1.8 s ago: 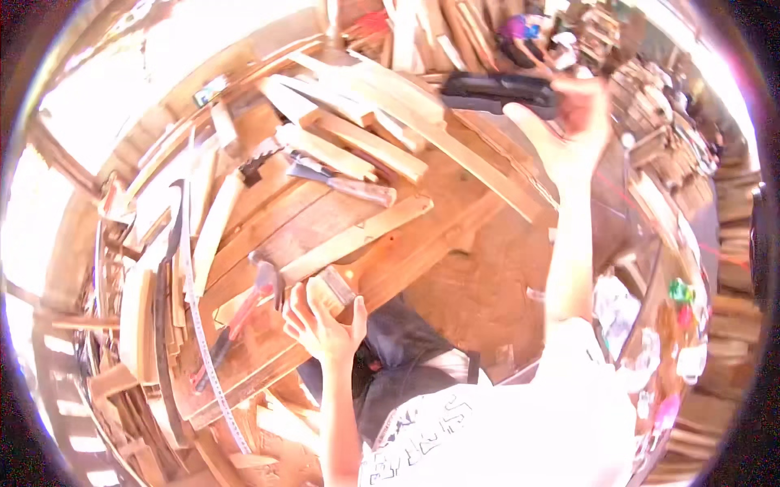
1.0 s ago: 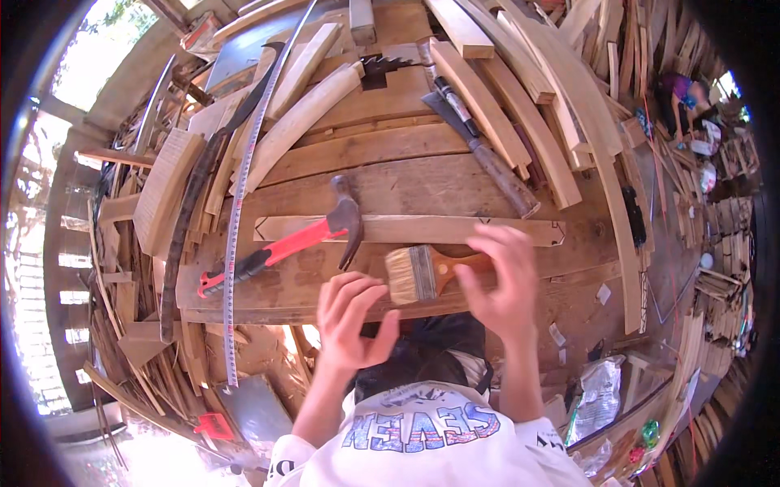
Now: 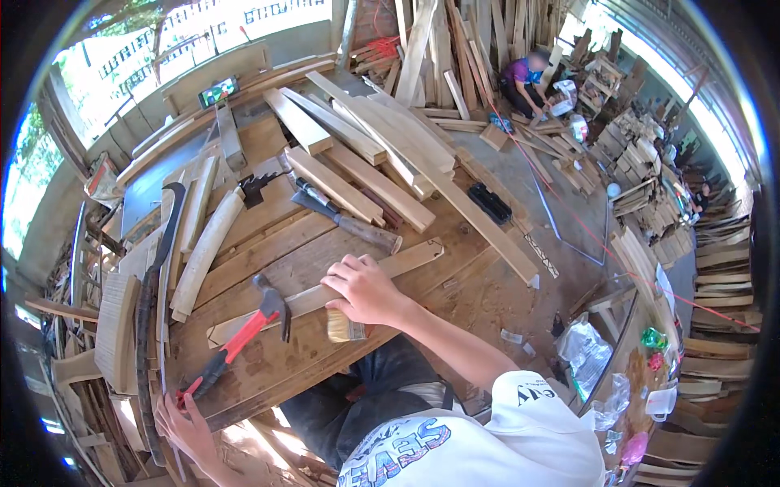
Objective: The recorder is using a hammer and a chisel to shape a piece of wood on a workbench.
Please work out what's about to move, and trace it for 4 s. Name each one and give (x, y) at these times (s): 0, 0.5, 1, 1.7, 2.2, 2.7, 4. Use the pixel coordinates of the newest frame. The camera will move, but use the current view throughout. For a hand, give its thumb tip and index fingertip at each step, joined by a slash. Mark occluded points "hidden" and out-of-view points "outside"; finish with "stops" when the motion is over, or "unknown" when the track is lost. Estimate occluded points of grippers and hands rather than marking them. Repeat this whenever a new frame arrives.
red and black claw hammer: (241, 340) (241, 340) (241, 340) (241, 340) (231, 350) (221, 405) (220, 386)
wooden slat with black marks: (327, 293) (318, 297) (324, 296) (324, 292) (329, 280) (368, 280) (371, 269)
extended tape measure with red case: (162, 335) (146, 373) (139, 377) (151, 396) stops
left hand: (183, 398)/(167, 395) (175, 434)/(163, 425) (162, 477)/(148, 467) (198, 410)/(173, 402) (236, 352)/(222, 354) (242, 415)/(240, 421) (240, 410)/(233, 405)
right hand: (329, 307)/(327, 282) (341, 298)/(341, 278) (342, 298)/(340, 277) (338, 296)/(339, 275) (327, 288)/(348, 263) (365, 282)/(404, 264) (379, 271)/(412, 250)

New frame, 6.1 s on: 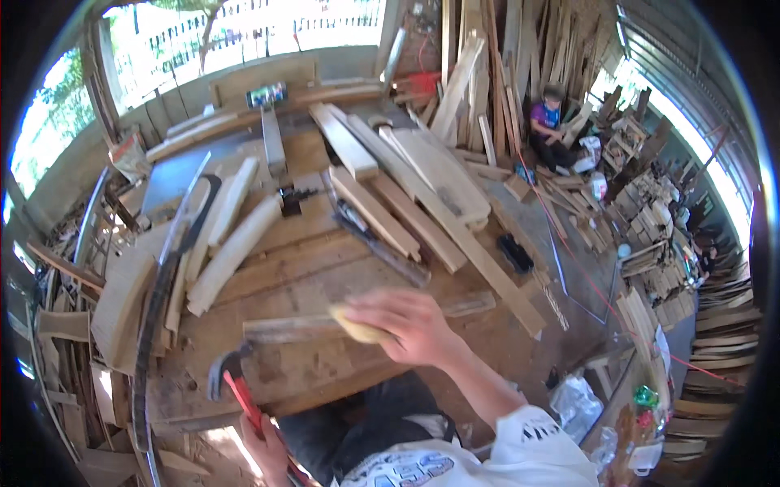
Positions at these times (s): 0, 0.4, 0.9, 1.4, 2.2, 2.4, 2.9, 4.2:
wooden slat with black marks: (366, 321) (366, 321) (366, 321) (366, 321) (381, 327) (378, 327) stops
paintbrush with orange handle: (366, 324) (273, 306) stops
wood-handled chisel: (384, 252) (384, 252) (384, 252) (391, 248) (350, 321) (343, 319) (334, 264) (274, 338)
right hand: (375, 330)/(351, 312) (294, 368)/(282, 331) (406, 281)/(420, 252) (391, 238)/(394, 237) (334, 362)/(323, 340) (332, 357)/(321, 343) (295, 310)/(300, 292) (238, 378)/(249, 352)

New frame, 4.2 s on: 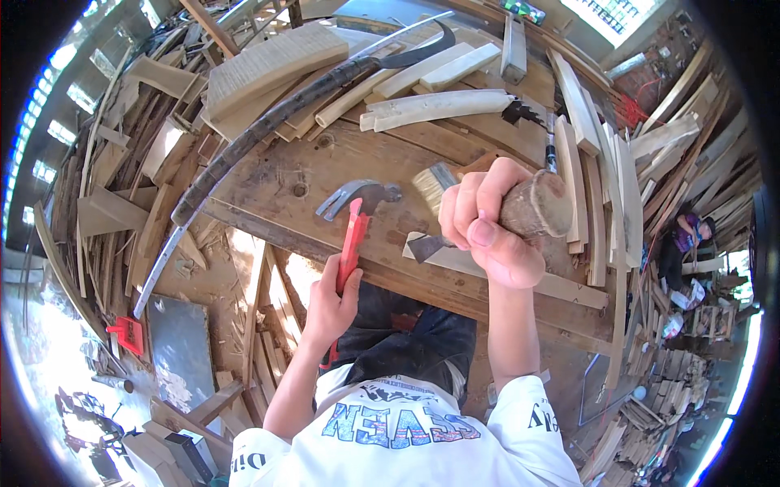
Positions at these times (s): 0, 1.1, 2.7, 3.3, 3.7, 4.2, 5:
red and black claw hammer: (351, 250) hidden hidden (341, 343) (238, 241) (310, 256) (326, 243)
wood-handled chisel: (494, 219) (418, 184) (423, 174) (384, 177) (440, 189) (578, 249) (567, 310)
right hand: (465, 236)/(494, 218) (384, 203)/(406, 209) (404, 206)/(419, 208) (357, 229)/(386, 220) (413, 205)/(432, 203) (617, 256)/(606, 252) (635, 304)/(617, 317)

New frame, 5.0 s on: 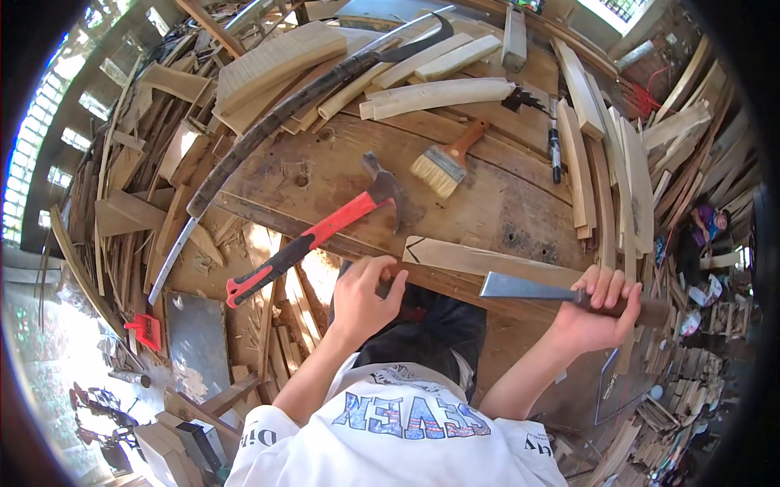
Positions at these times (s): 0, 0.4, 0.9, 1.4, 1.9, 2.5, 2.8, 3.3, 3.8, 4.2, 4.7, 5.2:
red and black claw hammer: (327, 229) (327, 229) (327, 229) (327, 229) (327, 229) (327, 229) (327, 229) (327, 229) (305, 208) (278, 207) (407, 246) (423, 249)
wooden slat with black marks: (500, 265) (510, 269) (506, 284) (503, 298) (475, 328) (448, 369) (446, 354) (475, 341) (509, 357) (539, 346) (542, 335) (544, 332)
wood-handled chisel: (570, 296) (573, 233) (429, 173) (444, 196) stops
left hand: (401, 277)/(392, 270) (399, 270)/(411, 256) (373, 273)/(378, 280) (385, 294)/(376, 301) (335, 251)/(330, 261) (466, 340)/(465, 335) (469, 368)/(477, 352) (439, 300)/(432, 297) (322, 205)/(311, 195) (285, 201)/(298, 220) (431, 267)/(432, 256) (439, 269)/(445, 245)
right hand: (641, 287)/(623, 302) (573, 224)/(580, 212) (424, 191)/(447, 166) (434, 245)/(453, 219) (494, 349)/(514, 342) (458, 415)/(468, 407) (459, 399)/(470, 388) (490, 382)/(478, 398) (521, 376)/(543, 362) (547, 364)/(573, 345) (554, 354)/(576, 333) (556, 352)/(577, 332)

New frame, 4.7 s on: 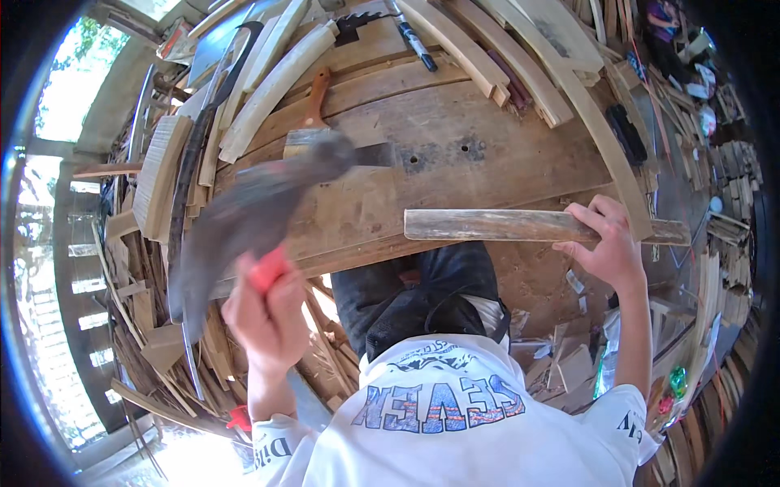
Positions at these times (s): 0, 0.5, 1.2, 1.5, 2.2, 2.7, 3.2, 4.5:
red and black claw hammer: (262, 268) (296, 252) (328, 241) (284, 242) (263, 241) stops
wooden slat with black marks: (546, 226) (546, 223) (553, 224) (540, 234) (537, 348) (584, 429) (569, 386) (489, 335)
left hand: (293, 270)/(297, 256) (325, 257)/(315, 233) (336, 251)/(323, 253) (301, 241)/(287, 224) (412, 479)/(435, 471) outside outside (493, 237)/(476, 227)
right hand: (559, 248)/(573, 210) (559, 245)/(572, 208) (552, 249)/(570, 212) (557, 250)/(586, 234) (574, 264)/(595, 288) (600, 355)/(627, 353) (572, 344)/(581, 343) (446, 252)/(481, 220)

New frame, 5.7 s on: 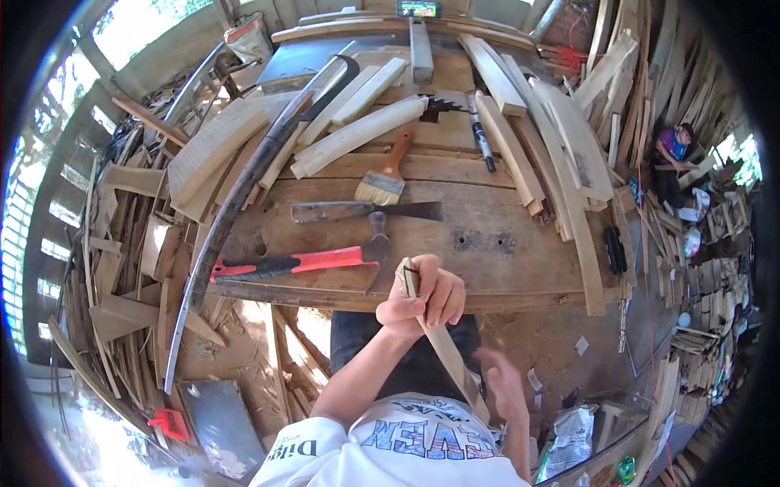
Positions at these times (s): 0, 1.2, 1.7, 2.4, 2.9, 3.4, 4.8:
red and black claw hammer: (311, 261) (311, 261) (311, 261) (311, 261) (311, 261) (315, 262) (296, 273)
wooden slat with black marks: (445, 347) (463, 337) (475, 326) (456, 322) (493, 294) (498, 308) (499, 276)
wood-handled chisel: (366, 211) (366, 211) (366, 211) (366, 211) (366, 211) (366, 211) (348, 198)
left hand: (420, 307)/(423, 295) (407, 282)/(390, 301) (408, 281)/(384, 292) (382, 284)/(376, 297) (331, 278)/(331, 295) (335, 269)/(334, 246) (313, 209)/(297, 188)
right hand: (486, 372)/(489, 349) (479, 374)/(499, 366) (487, 362)/(511, 355) (473, 361)/(499, 351) (498, 339)/(522, 343) (505, 332)/(528, 336) (498, 293)/(529, 286)

